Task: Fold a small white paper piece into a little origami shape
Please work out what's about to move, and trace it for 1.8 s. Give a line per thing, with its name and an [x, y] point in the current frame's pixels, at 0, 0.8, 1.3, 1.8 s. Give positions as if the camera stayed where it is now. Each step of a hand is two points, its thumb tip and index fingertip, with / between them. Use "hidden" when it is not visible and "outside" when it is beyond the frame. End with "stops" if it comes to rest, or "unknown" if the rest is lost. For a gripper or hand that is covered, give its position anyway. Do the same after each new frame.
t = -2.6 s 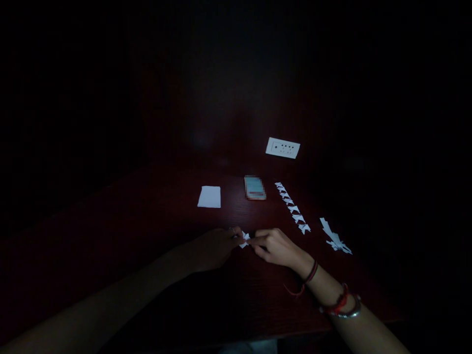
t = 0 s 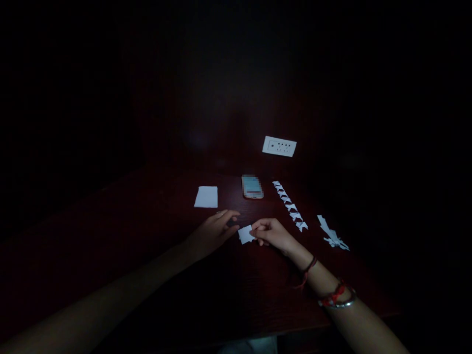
left hand: [238, 226]/[241, 217] [236, 248]/[248, 241] [235, 249]/[249, 243] [236, 251]/[251, 243]
right hand: [250, 233]/[249, 232] [254, 245]/[247, 241] [253, 240]/[248, 242] [255, 241]/[252, 243]

